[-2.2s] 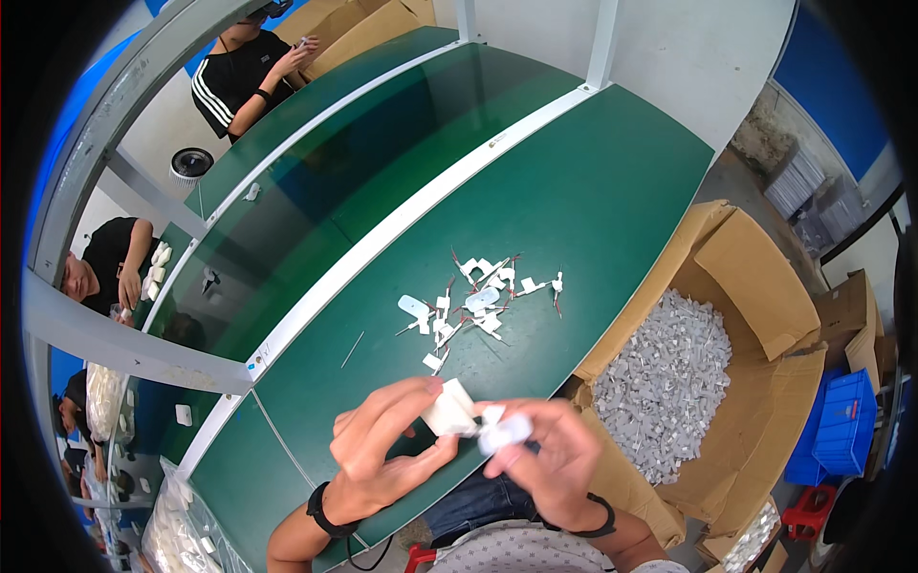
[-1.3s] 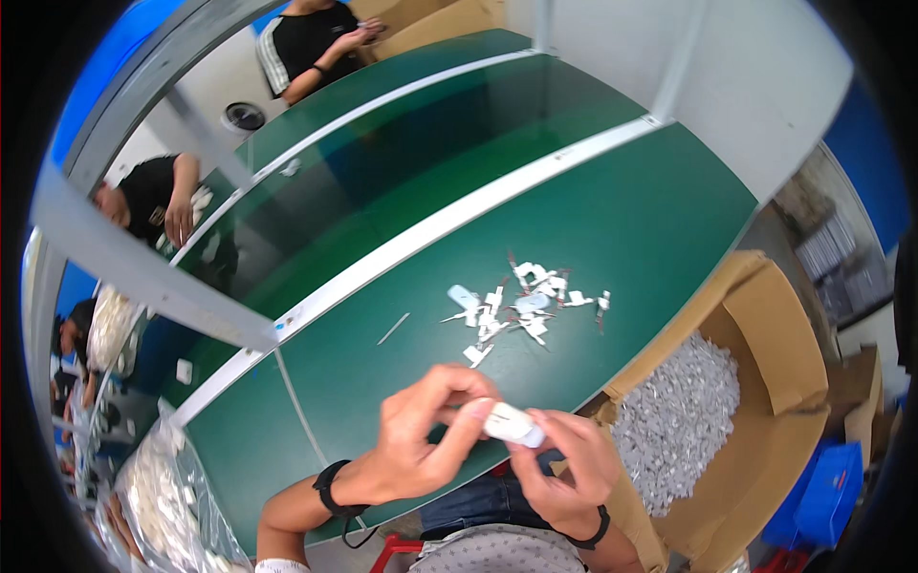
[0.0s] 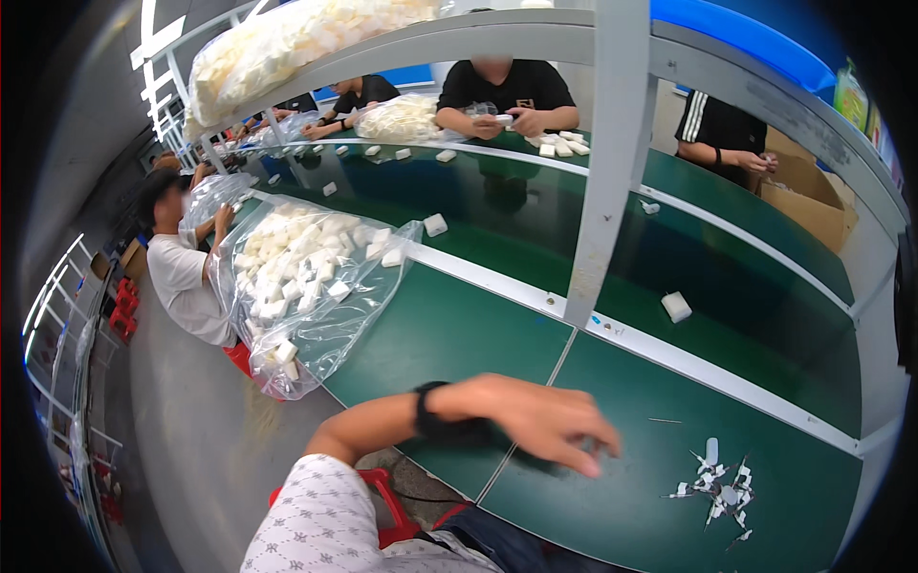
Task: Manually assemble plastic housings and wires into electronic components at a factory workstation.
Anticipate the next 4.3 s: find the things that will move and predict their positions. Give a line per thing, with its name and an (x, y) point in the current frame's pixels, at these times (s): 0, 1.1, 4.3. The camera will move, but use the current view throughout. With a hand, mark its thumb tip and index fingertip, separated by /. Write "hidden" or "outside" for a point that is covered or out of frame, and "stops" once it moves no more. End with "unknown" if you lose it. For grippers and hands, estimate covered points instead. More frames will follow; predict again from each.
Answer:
left hand: (592, 477)/(610, 454) (401, 273)/(406, 263) (728, 468)/(718, 490)

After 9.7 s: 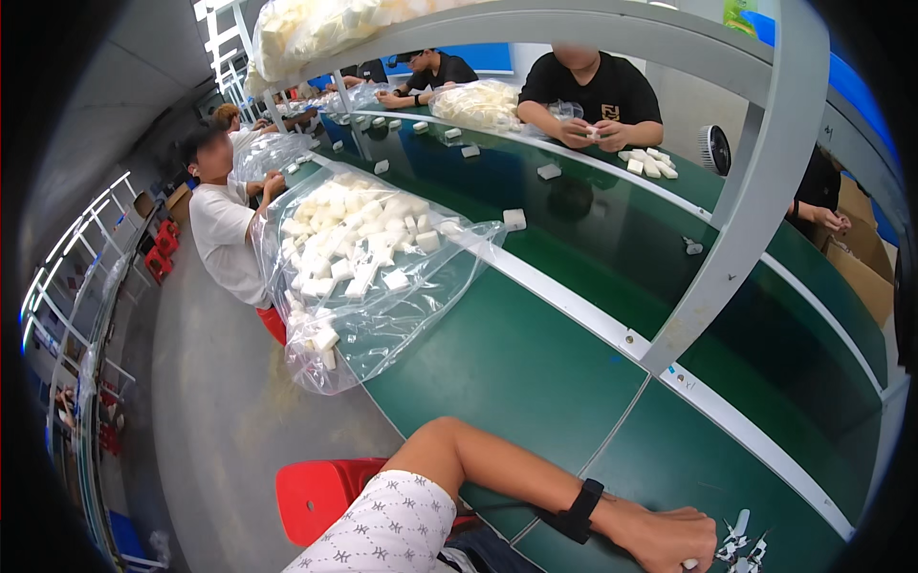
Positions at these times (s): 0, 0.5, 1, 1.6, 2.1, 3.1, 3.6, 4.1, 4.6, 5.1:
white plastic housing: (690, 563) (686, 566) (686, 564) (693, 557) (694, 559) (685, 559) (665, 564) (668, 545) (667, 540) (661, 545)
left hand: outside outside outside (687, 572)/(695, 569) outside/(689, 572) outside (671, 566)/(677, 570) (666, 567)/outside (663, 564)/(678, 569) (659, 565)/(669, 570)

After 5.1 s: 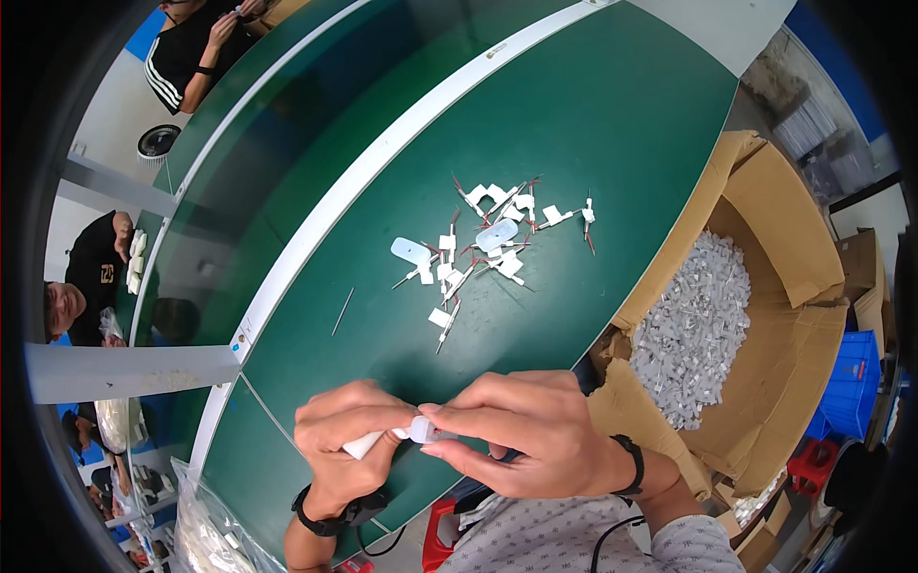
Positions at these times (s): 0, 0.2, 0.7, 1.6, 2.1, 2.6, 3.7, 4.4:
white plastic housing: (363, 444) (371, 434) (379, 411) (395, 365) (394, 383) (409, 366) (408, 381) (413, 372)
oval plastic cap with wire: (422, 428) (430, 417) (595, 276) (440, 429) (462, 412) (432, 437) (491, 390) (451, 444)
left hand: (415, 419)/(417, 416) (414, 411)/(419, 407) (373, 325)/(383, 314) (411, 384)/(372, 338) (411, 403)/(375, 352) (415, 386)/(385, 342) (418, 395)/(393, 351) (429, 394)/(391, 348)
right hand: (441, 442)/(439, 416) (446, 432)/(441, 405) (602, 297)/(598, 272) (451, 439)/(444, 408) (471, 422)/(459, 382) (445, 451)/(435, 413) (503, 396)/(485, 367) (451, 453)/(454, 420)

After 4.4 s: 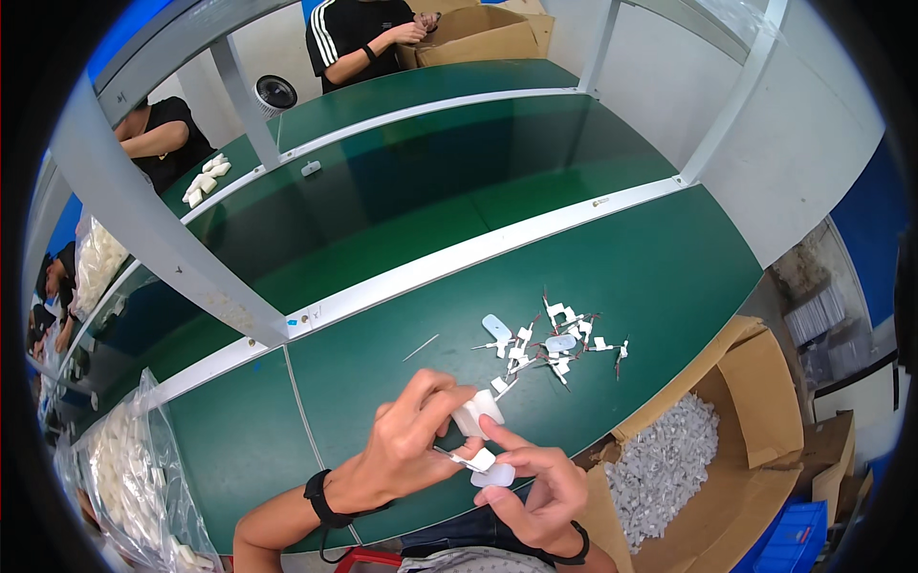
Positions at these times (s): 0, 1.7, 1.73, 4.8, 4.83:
white plastic housing: (478, 414) (514, 407) (512, 408) hidden hidden
left hand: (476, 436)/(476, 390) (485, 379)/(484, 388) (485, 379)/(484, 386) (486, 428)/(496, 411) (488, 427)/(499, 411)
right hand: (485, 483)/(504, 456) (520, 422)/(535, 408) (520, 421)/(535, 407) (650, 429)/(652, 425) (650, 429)/(652, 426)

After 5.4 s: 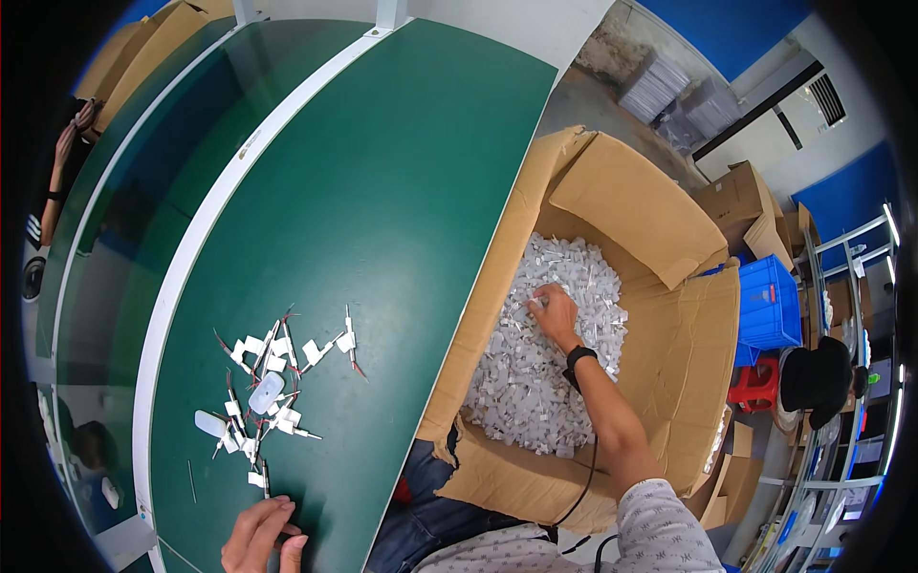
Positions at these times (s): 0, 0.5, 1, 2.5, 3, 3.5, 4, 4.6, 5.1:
oval plastic cap: hidden (445, 442) (294, 510) (237, 532) (235, 543) (241, 561) (255, 553) (260, 551) (278, 556)
wire with white tag: hidden hidden hidden (343, 507) (326, 552) (302, 564) (312, 560) (316, 563) (306, 559)
left hand: (293, 532)/(289, 508) (341, 531)/(330, 489) (298, 528)/(284, 507) (235, 533)/(232, 500) (222, 564)/(235, 502) outside/(235, 518) outside/(242, 516) (258, 572)/(249, 516) outside/(263, 520)
right hand: (532, 297)/(539, 292) (457, 454)/(458, 431) (320, 511)/(307, 498) (341, 521)/(334, 509) (324, 550)/(310, 545) (307, 562)/(291, 562) (315, 563)/(300, 561) (321, 564)/(302, 563) (313, 559)/(289, 555)

